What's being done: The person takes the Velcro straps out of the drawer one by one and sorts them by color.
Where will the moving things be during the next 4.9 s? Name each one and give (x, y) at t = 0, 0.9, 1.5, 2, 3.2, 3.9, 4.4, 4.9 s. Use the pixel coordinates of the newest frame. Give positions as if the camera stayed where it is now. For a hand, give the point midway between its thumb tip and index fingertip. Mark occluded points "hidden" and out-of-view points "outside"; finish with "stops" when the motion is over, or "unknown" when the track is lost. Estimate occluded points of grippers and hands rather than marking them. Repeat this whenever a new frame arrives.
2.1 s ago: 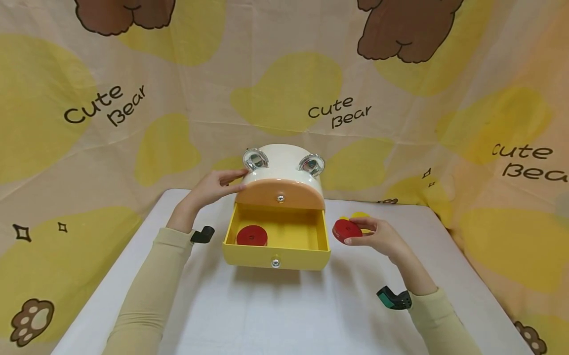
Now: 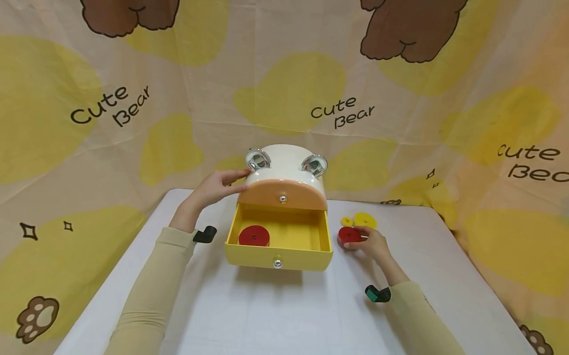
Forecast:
right hand: (348, 236) (347, 235) (348, 235) (351, 233) (350, 227) (330, 222) (311, 217) (289, 218)

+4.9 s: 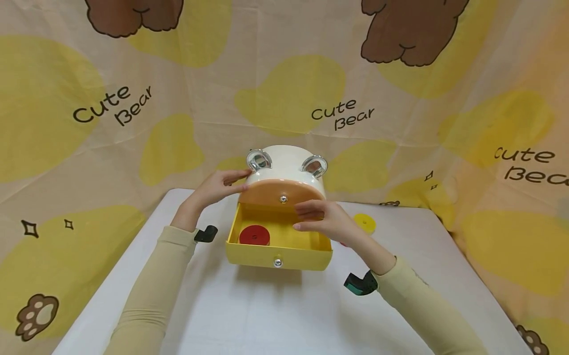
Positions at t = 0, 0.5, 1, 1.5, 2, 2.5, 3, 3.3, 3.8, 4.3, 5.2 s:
red Velcro strap roll: (254, 236) (254, 236) (254, 236) (254, 236) (254, 236) (256, 236) (258, 232) (259, 230) (265, 229) (278, 225) (303, 220)
right hand: (290, 218) (270, 223) (257, 229) (254, 234) (254, 237) (256, 237) (257, 232) (257, 230) (263, 229) (276, 227) (301, 221)

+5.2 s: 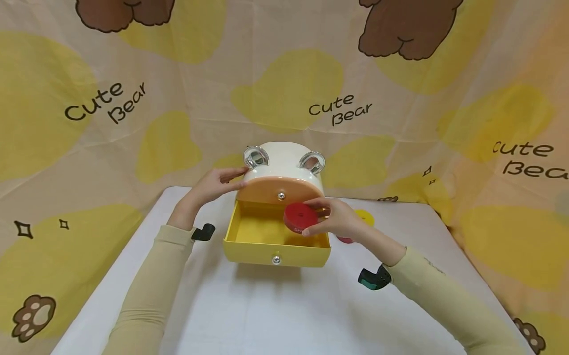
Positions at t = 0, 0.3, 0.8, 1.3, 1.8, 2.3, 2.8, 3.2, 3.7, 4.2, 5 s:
red Velcro strap roll: (300, 218) (311, 217) (327, 211) (340, 212) (348, 215) (356, 220) (362, 224) (367, 227) (372, 231) (373, 236) (371, 237)
right hand: (299, 218) (309, 218) (325, 213) (339, 214) (348, 216) (356, 222) (362, 225) (366, 229) (372, 234) (372, 238) (370, 240)

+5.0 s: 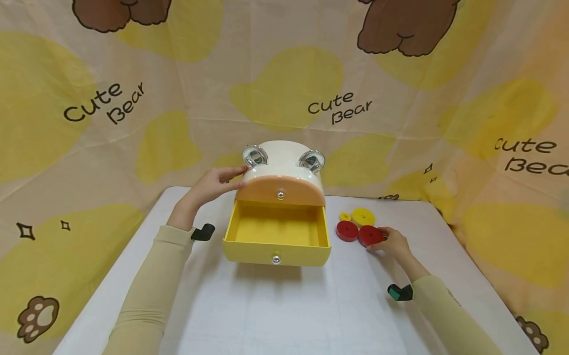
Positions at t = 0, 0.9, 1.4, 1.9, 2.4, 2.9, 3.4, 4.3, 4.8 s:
yellow drawer: (277, 237) (277, 237) (277, 237) (277, 237) (277, 237) (277, 237) (277, 237) (279, 228) (279, 222)
right hand: (371, 239) (375, 232) (364, 236) (346, 248) (321, 263) (289, 273) (275, 273) (273, 252) (275, 240)

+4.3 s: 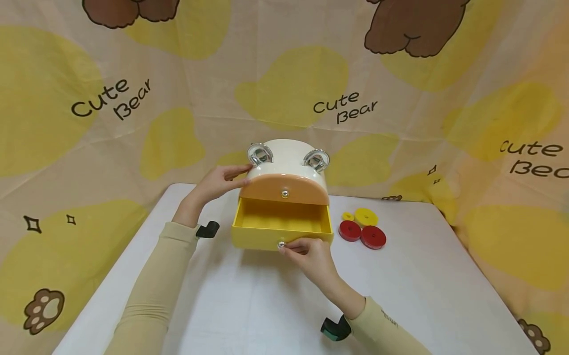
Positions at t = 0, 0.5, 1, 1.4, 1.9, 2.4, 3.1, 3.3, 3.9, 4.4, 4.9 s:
yellow drawer: (283, 227) (283, 221) (283, 215) stops
right hand: (278, 250) (279, 239) (278, 226) (278, 221) (280, 220) (283, 234) (276, 238) (276, 238) (276, 238) (275, 247) (273, 257)

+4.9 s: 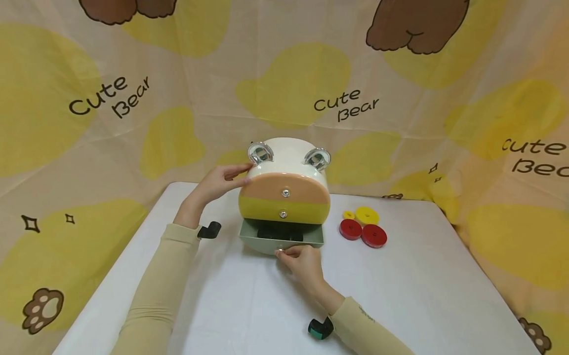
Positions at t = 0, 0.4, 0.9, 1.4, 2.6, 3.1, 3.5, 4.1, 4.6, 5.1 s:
green drawer: (281, 238) (281, 242) (281, 246) stops
right hand: (274, 256) (273, 264) (274, 272) (274, 277) (283, 281) (296, 260) (294, 242) (285, 242) (285, 250) (288, 254)

